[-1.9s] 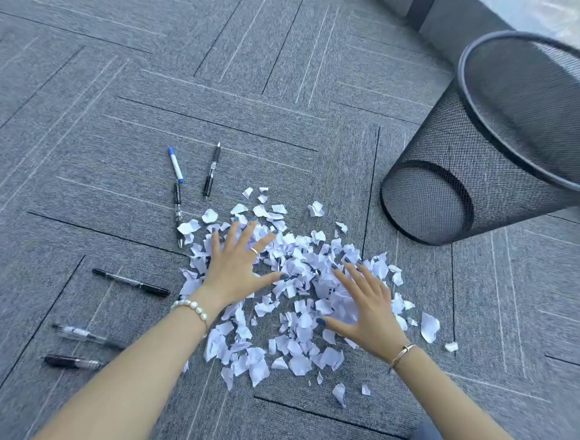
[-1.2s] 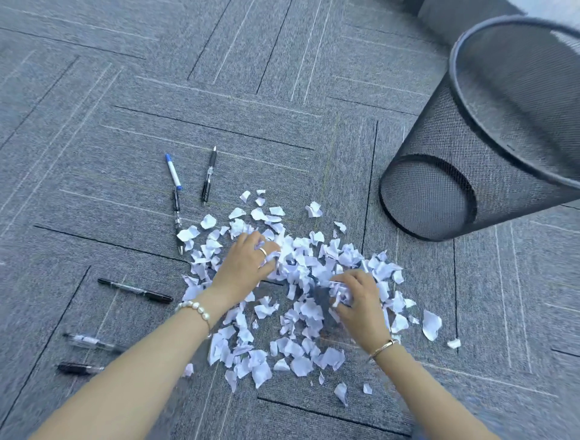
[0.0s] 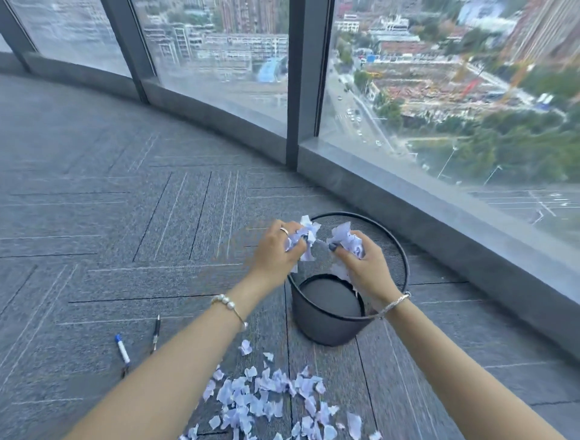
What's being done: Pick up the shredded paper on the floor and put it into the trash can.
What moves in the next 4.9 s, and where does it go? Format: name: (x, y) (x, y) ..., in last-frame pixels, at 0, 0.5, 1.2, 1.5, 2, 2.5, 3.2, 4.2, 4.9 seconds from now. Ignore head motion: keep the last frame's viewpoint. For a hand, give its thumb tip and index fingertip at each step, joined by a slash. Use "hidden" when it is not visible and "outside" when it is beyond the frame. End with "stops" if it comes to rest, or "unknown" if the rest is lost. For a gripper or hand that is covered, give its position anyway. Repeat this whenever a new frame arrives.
handful of white paper scraps: (304, 236) (327, 258) (328, 303) stops
handful of white paper scraps: (345, 240) (358, 255) (366, 261) (369, 262) (346, 307) stops
left hand: (303, 238)/(305, 230) (342, 257)/(339, 235) (338, 254)/(340, 245) (333, 258)/(339, 250) (324, 249)/(332, 232) (331, 258)/(334, 239) (220, 352)/(221, 332) (184, 415)/(162, 388) outside/(193, 418)
right hand: (331, 247)/(333, 246) (349, 262)/(354, 248) (359, 260)/(356, 246) (364, 265)/(358, 259) (370, 247)/(357, 246) (362, 258)/(358, 241) (263, 362)/(261, 340) (235, 410)/(243, 368) (218, 423)/(218, 391)

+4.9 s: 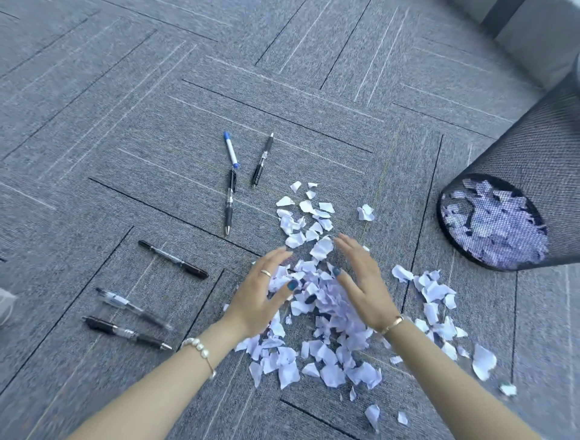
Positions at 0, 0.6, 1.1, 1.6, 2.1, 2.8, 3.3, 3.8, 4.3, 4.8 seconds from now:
handful of white paper scraps: (315, 290) (330, 317) (355, 322) (337, 284) (288, 261) (256, 255) (251, 259) (276, 229) (428, 76) outside
handful of white paper scraps: hidden hidden (421, 338) (414, 333) (348, 329) (288, 327) (286, 326) (337, 277) (541, 145) outside
left hand: (297, 282)/(295, 249) (329, 342)/(320, 280) (369, 338)/(361, 300) (339, 292)/(334, 275) (293, 270)/(287, 252) (257, 261)/(250, 246) (253, 266)/(246, 252) (279, 232)/(265, 213) (451, 64)/(419, 37) outside
right hand: (333, 267)/(333, 236) (380, 295)/(366, 264) (443, 317)/(435, 285) (434, 317)/(434, 286) (328, 336)/(347, 286) (261, 353)/(284, 278) (282, 325)/(280, 315) (323, 275)/(322, 268) (550, 121)/(532, 132) outside

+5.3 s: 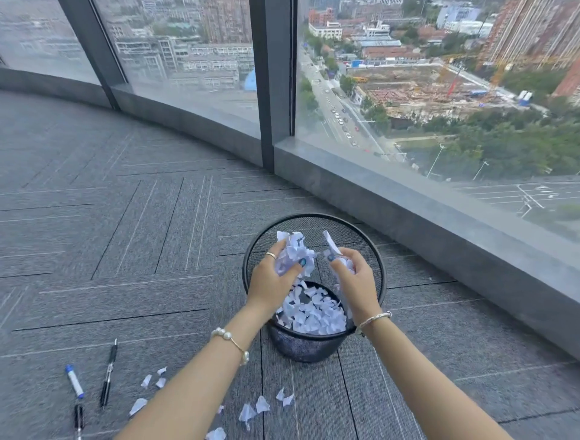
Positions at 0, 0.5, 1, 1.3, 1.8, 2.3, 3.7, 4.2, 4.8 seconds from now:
handful of white paper scraps: (295, 254) (297, 269) (301, 264) (308, 315) stops
handful of white paper scraps: (338, 255) (332, 259) (338, 261) (343, 268) (325, 316) stops
left hand: (304, 261)/(290, 236) (310, 265)/(300, 241) (297, 258)/(299, 249) (289, 260)/(296, 252) (292, 267)/(293, 250) (297, 265)/(293, 255) (120, 382)/(127, 363) outside outside/(114, 437)
right hand: (330, 261)/(330, 254) (323, 258)/(327, 251) (325, 260)/(326, 259) (325, 259)/(328, 249) (335, 253)/(325, 257) (340, 272)/(344, 237) (184, 409)/(182, 392) outside (121, 418)/(131, 384)

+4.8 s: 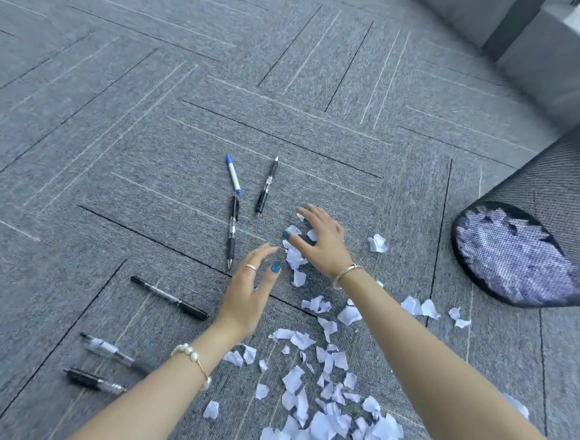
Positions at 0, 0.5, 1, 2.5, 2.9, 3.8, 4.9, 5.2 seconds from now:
handful of white paper scraps: hidden hidden (317, 351) (329, 367) (358, 364) (329, 324) (239, 312) (246, 312)
handful of white paper scraps: hidden hidden outside outside outside outside (295, 416) (298, 419)
left hand: (279, 266)/(280, 245) (284, 276)/(289, 257) (299, 287)/(310, 277) (326, 344)/(321, 310) (390, 406)/(373, 327) (344, 326)/(336, 303) (249, 316)/(245, 303) (257, 317)/(250, 302)
right hand: (286, 231)/(294, 207) (300, 337)/(279, 333) (369, 256)/(366, 238) (360, 372)/(346, 336) (430, 371)/(426, 329) (379, 395)/(396, 337) (281, 407)/(287, 391) (287, 402)/(293, 401)

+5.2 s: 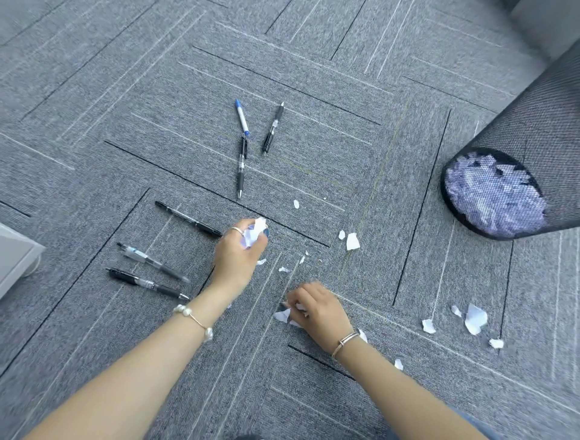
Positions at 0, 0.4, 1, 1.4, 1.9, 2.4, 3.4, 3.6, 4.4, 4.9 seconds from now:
handful of white paper scraps: (254, 232) (266, 215) (386, 103) (535, 64) (544, 121) (543, 123) (489, 192) stops
handful of white paper scraps: (295, 313) (322, 293) (489, 174) outside outside (508, 204) stops
left hand: (263, 231)/(257, 222) (282, 215)/(277, 206) (511, 12)/outside outside outside outside outside outside outside outside
right hand: (287, 300)/(292, 301) (311, 276)/(317, 281) outside outside outside outside outside outside outside outside

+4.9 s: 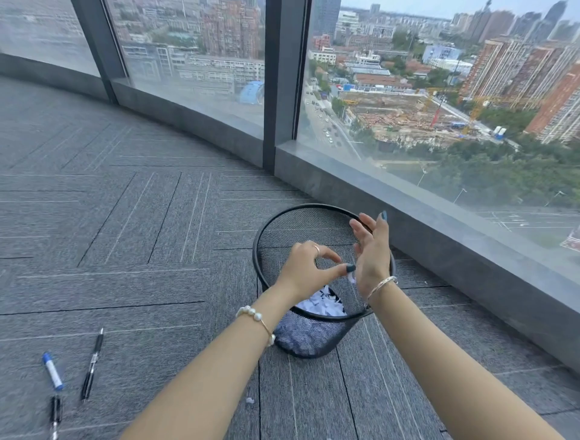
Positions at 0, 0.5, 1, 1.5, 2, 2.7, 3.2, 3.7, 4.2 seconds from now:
small white paper scrap: outside outside outside outside outside outside (235, 420) (245, 410) outside
tiny white paper scrap: hidden hidden hidden hidden outside (156, 430) (159, 416) (161, 428) outside
left hand: (354, 267)/(343, 262) (323, 243)/(320, 234) (231, 275)/(235, 263) (119, 435)/(126, 425) outside/(110, 433) (160, 423)/(162, 419) (161, 409)/(161, 407) (159, 426)/(163, 424) outside
right hand: (375, 214)/(352, 214) (356, 227)/(347, 219) (301, 275)/(292, 260) outside/(184, 430) outside/(195, 430) outside (237, 418)/(239, 397) (246, 405)/(248, 404) outside

